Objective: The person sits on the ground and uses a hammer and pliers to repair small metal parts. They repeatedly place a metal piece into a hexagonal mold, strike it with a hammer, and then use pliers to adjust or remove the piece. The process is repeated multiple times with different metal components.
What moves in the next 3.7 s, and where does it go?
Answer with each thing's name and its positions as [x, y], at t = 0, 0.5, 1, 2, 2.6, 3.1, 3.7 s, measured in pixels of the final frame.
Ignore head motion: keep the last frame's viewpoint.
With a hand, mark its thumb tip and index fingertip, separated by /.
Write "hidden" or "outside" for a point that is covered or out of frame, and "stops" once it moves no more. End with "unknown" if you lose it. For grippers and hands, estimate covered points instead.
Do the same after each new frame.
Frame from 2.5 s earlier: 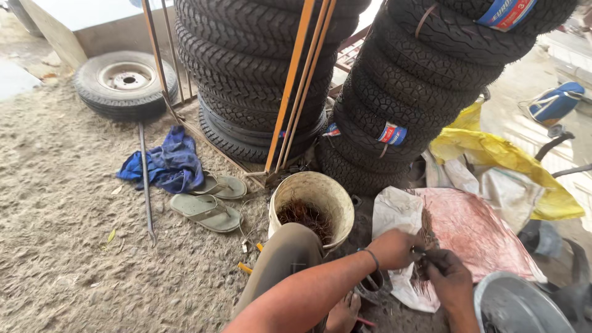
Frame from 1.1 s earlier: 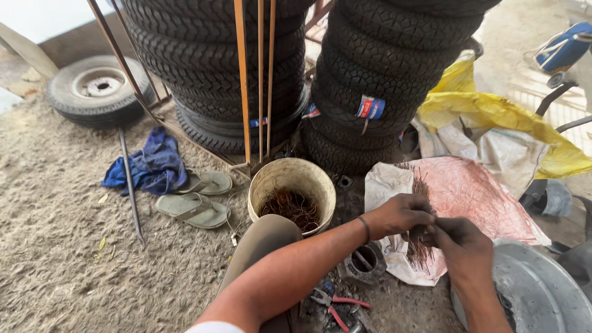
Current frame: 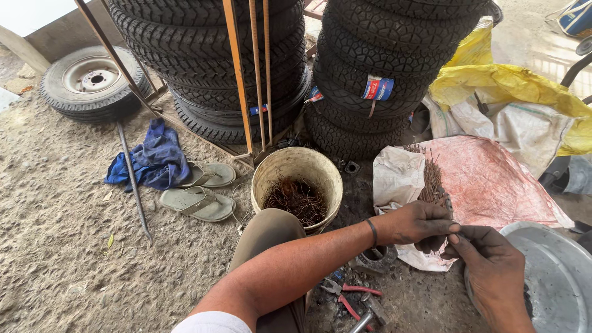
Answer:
left hand: [457, 228]/[448, 242] [456, 223]/[448, 234] [460, 229]/[450, 236] [439, 208]/[450, 195] [427, 174]/[442, 176] [435, 205]/[454, 195] [430, 194]/[435, 183]
right hand: [456, 238]/[456, 231] [455, 237]/[458, 234] [458, 241]/[461, 234] [477, 243]/[475, 236] [436, 269]/[431, 259] [453, 241]/[458, 227] [465, 249]/[470, 237]

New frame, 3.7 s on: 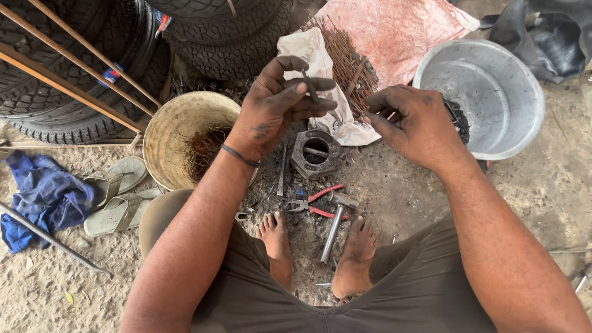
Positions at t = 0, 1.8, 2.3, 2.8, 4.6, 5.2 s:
right hand: [371, 118]/[371, 103] [357, 168]/[365, 166] [271, 206]/[266, 199] [308, 131]/[308, 123] unknown

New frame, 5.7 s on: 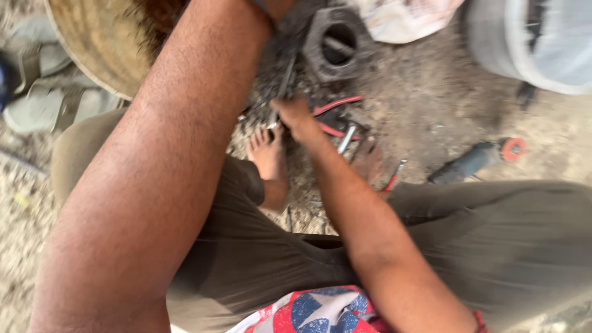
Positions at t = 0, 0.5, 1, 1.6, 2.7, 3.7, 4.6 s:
steel-handled hammer: [348, 139] [348, 139] [348, 139] [348, 139] [348, 139] [459, 75] [401, 98]
steel chisel: [287, 78] [407, 25] [414, 54] [384, 66] [368, 70] [367, 67] [351, 72]
right hand: [273, 100]/[275, 101] [424, 19]/[423, 10] [401, 51]/[400, 53] [370, 67]/[371, 66] [359, 81]/[366, 69] [433, 83]/[422, 97] [388, 100]/[385, 116]

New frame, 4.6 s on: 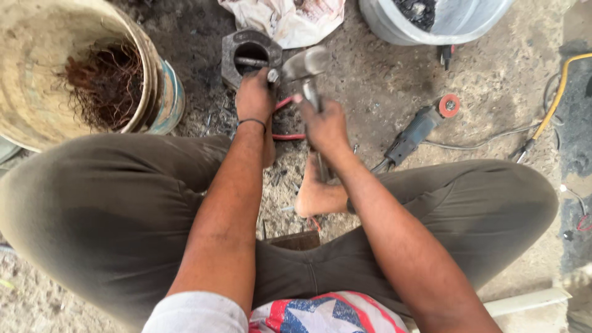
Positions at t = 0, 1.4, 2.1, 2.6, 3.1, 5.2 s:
steel-handled hammer: [310, 93] [305, 143] [303, 148] stops
steel chisel: [273, 77] [328, 73] stops
small black wire-wound part: hidden [286, 50] [300, 48] [295, 43] [304, 35] hidden
left hand: [275, 82]/[271, 72] [288, 57]/[283, 53] [292, 41]/[292, 44] [288, 32]/[289, 33] [291, 25]/[296, 27] outside
right hand: [300, 97]/[306, 111] [302, 120]/[308, 106] [304, 59]/[309, 42] [304, 48]/[309, 50] [323, 30]/[313, 33] outside

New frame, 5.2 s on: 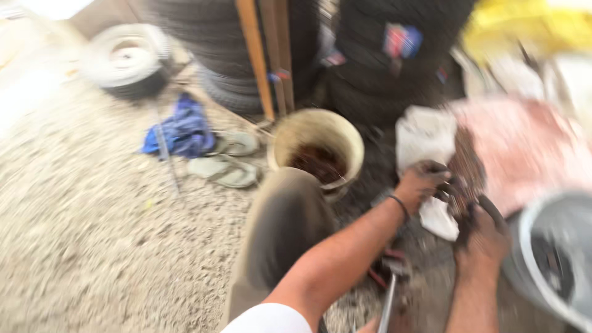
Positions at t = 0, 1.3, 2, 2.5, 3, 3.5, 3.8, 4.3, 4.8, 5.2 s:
small black wire-wound part: hidden [439, 201] [487, 202] [463, 205] [519, 217] [460, 211] [471, 211] [473, 210] [474, 210] [452, 195]
thin copper wire strand: hidden hidden [462, 185] [470, 189] [479, 193] hidden hidden hidden hidden hidden
left hand: [446, 175]/[445, 172] [439, 195]/[453, 181] [445, 162]/[443, 165] [466, 214]/[473, 203] [436, 174]/[435, 172] [465, 227]/[483, 201] [468, 215]/[462, 210] [411, 145]/[413, 148] [465, 211]/[469, 201] [447, 199]/[444, 196]
right hand: [473, 205]/[473, 194] [449, 206]/[450, 195] [493, 209]/[493, 205] [469, 209]/[471, 204] [520, 220]/[523, 216] [470, 218]/[471, 212] [477, 217]/[477, 213] [519, 218]/[518, 214] [473, 210]/[475, 206] [458, 203]/[458, 199]

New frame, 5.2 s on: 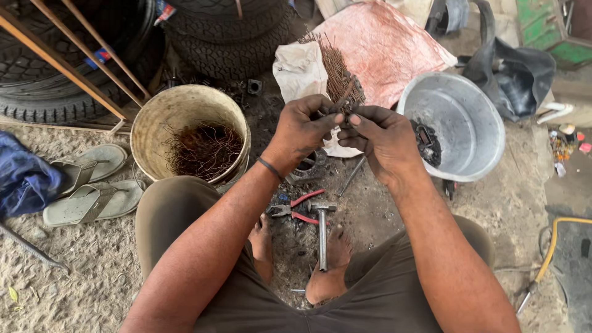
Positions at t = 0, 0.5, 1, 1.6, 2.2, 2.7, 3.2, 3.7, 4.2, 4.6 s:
small black wire-wound part: [346, 111] [375, 112] [351, 118] [352, 120] [349, 121] [365, 119] [347, 125] [353, 120] [355, 119] [348, 130]
thin copper wire strand: hidden [262, 42] hidden hidden [286, 81] [293, 84] [300, 87] [308, 90] hidden hidden
left hand: [343, 117]/[339, 115] [269, 74]/[269, 76] [343, 127]/[342, 109] [345, 128]/[342, 114] [287, 98]/[285, 104] [265, 81]/[269, 81] [346, 139]/[336, 138] [302, 89]/[294, 108] [316, 104]/[319, 91] [336, 133]/[336, 130]
right hand: [355, 117]/[351, 112] [378, 116]/[372, 112] [357, 120]/[356, 114] [356, 122]/[355, 122] [353, 122]/[352, 121] [371, 119]/[364, 117] [352, 127]/[351, 122] [358, 124]/[355, 121] [355, 124]/[354, 120] [353, 132]/[351, 126]

